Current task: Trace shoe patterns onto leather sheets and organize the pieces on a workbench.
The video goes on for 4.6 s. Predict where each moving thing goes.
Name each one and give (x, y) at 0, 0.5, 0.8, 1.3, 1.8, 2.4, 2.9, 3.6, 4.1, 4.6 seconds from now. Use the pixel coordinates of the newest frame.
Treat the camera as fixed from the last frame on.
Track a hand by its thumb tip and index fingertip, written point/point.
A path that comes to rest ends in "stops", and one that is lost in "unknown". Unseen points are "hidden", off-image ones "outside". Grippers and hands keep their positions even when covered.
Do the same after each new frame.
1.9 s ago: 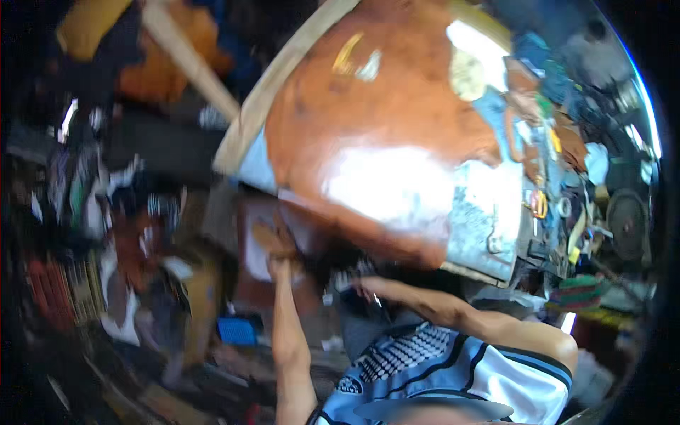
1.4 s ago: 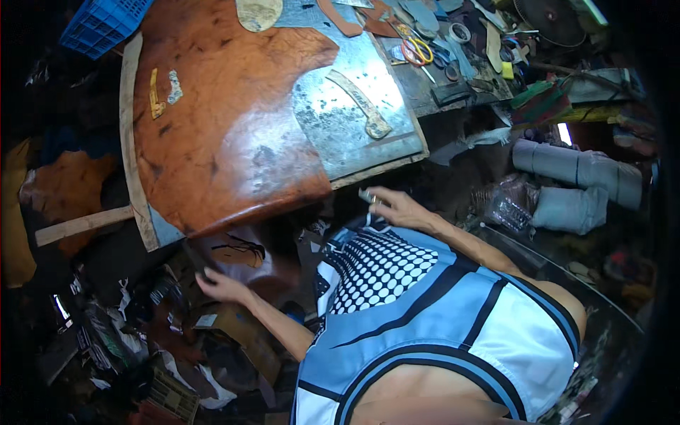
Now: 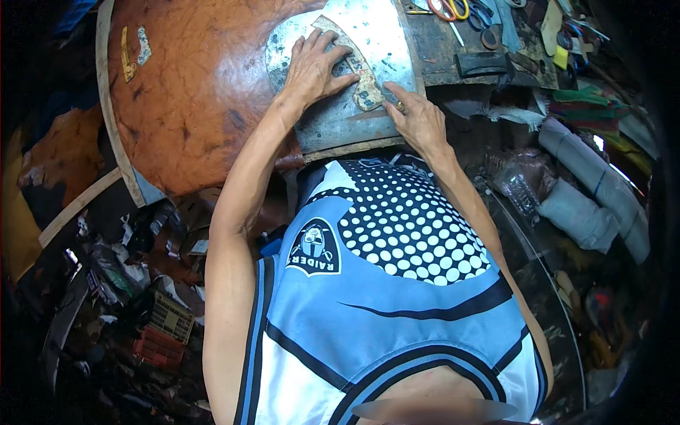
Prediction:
curved cardboard pattern template: (354, 58) (345, 59) (338, 62) (352, 57) (351, 62) (352, 62) (352, 63) (354, 60) (352, 51) (359, 53)
small brass-handled knife: (397, 105) (384, 107) (376, 108) (361, 28) (341, 19) (337, 22) (336, 26) (350, 34) (370, 68) (382, 83)
left hand: (355, 77)/(347, 48) (350, 82)/(339, 52) (343, 86)/(332, 55) (360, 75)/(332, 33) (357, 78)/(324, 29) unknown
right hand: (388, 105)/(389, 84) (379, 110)/(377, 89) (373, 112)/(370, 91) (361, 38)/(359, 17) (344, 20)/(333, 6) (336, 25)/(331, 15) (337, 27)/(331, 19) (349, 34)/(344, 23) (373, 71)/(370, 57) (384, 85)/(382, 73)

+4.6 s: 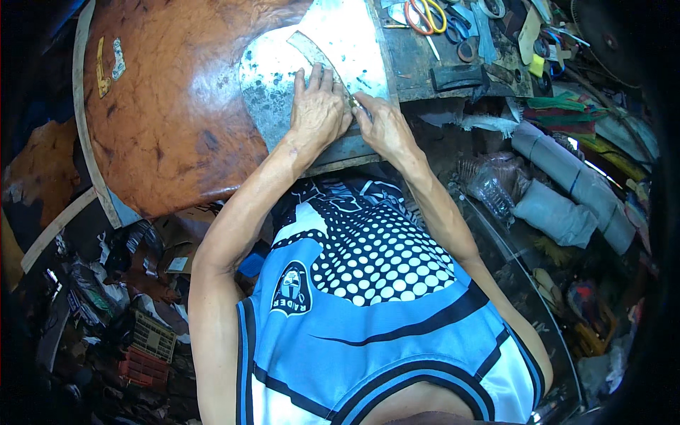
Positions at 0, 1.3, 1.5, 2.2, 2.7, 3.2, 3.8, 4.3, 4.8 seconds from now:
curved cardboard pattern template: (334, 74) (332, 72) (333, 77) (324, 75) (328, 109) (361, 42) outside stops
small brass-handled knife: (358, 106) (372, 149) (386, 162) (346, 126) (388, 169) (435, 75) outside (491, 107) hidden
left hand: (343, 112)/(336, 81) (352, 117)/(337, 88) (345, 131)/(329, 96) (306, 168)/(301, 144) (251, 74)/(287, 70) (262, 103)/(260, 115) (308, 179)/(297, 192) (440, 163)/(426, 138) (459, 99)/(456, 71)
right hand: (359, 110)/(358, 95) (372, 155)/(376, 142) (379, 162)/(384, 148) (330, 131)/(345, 126) (360, 170)/(364, 169) (435, 83)/(431, 66) outside (489, 114)/(490, 95) (486, 122)/(481, 104)

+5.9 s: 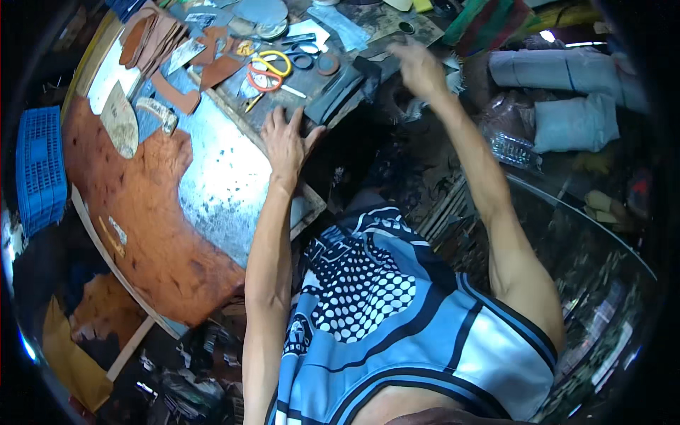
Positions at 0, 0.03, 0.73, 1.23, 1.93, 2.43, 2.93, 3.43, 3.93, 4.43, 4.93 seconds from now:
small brass-handled knife: hidden hidden (355, 100) (338, 120) (334, 124) (350, 108) (354, 101) (341, 114) (328, 129) (328, 134) (348, 108)
right hand: (398, 63)/(382, 52) (391, 82)/(373, 72) (358, 123)/(339, 112) (359, 123)/(340, 115) (360, 117)/(344, 107) (362, 120)/(344, 108) (362, 121)/(344, 110) (358, 123)/(339, 115) (355, 126)/(336, 118) (358, 127)/(339, 115) (362, 116)/(346, 107)

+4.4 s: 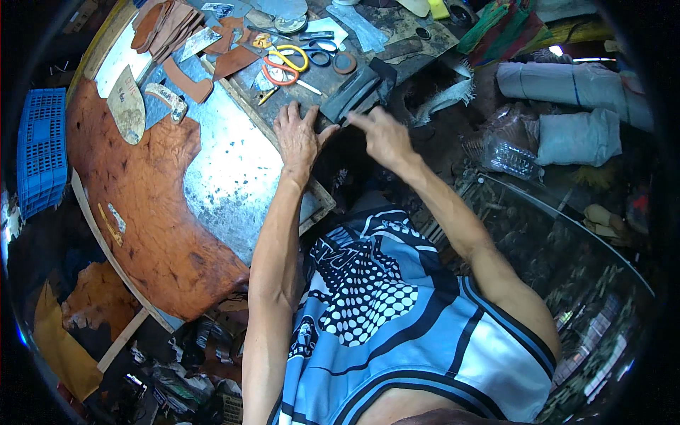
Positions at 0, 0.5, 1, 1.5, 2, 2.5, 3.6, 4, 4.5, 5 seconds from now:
small brass-handled knife: (347, 122) (369, 98) (385, 85) (366, 101) (364, 105) (390, 103) (375, 91) (372, 97) (365, 104) (350, 120)
right hand: (379, 117)/(361, 104) (383, 107)/(367, 97) (387, 104)/(372, 91) (383, 110)/(368, 98) (385, 105)/(371, 92) (388, 107)/(384, 87) (371, 106)/(366, 92) (365, 113)/(362, 96) (363, 118)/(357, 101) (360, 121)/(355, 106)

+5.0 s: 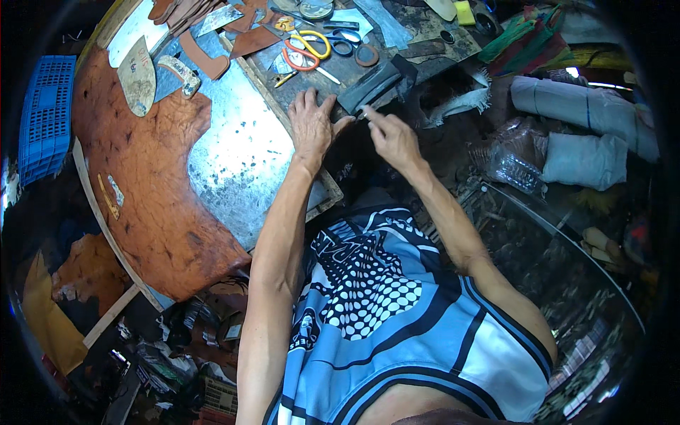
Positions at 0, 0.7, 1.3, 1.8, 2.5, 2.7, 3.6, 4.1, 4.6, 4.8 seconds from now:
small brass-handled knife: (368, 117) (367, 116) (371, 114) (366, 118) (368, 118) (407, 98) (397, 92) (417, 92) (386, 103) (389, 100)
right hand: (378, 119)/(374, 103) (380, 114)/(377, 97) (382, 115)/(378, 98) (378, 119)/(373, 102) (381, 114)/(377, 97) (409, 103)/(405, 85) (397, 108)/(384, 94) (419, 99)/(412, 84) (387, 110)/(384, 96) (384, 108)/(381, 92)

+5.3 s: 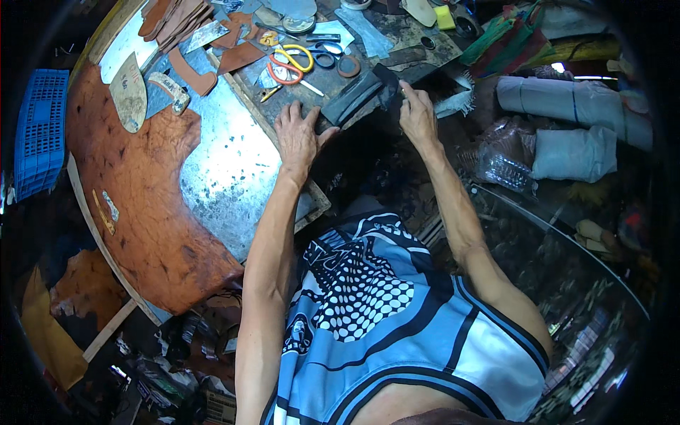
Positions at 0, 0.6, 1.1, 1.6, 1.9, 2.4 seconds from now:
small brass-handled knife: (404, 95) (397, 134) (332, 222) (285, 263) (254, 237) (216, 191)
left hand: (333, 129)/(316, 108) (332, 132)/(316, 114) (184, 135)/(179, 133) (163, 115)/(153, 113) (157, 114)/(152, 115) (163, 106)/(152, 101)
right hand: (401, 101)/(397, 84) (394, 126)/(394, 119) (315, 221)/(324, 227) (269, 255)/(282, 260) (240, 236)/(253, 238) (203, 199)/(217, 199)

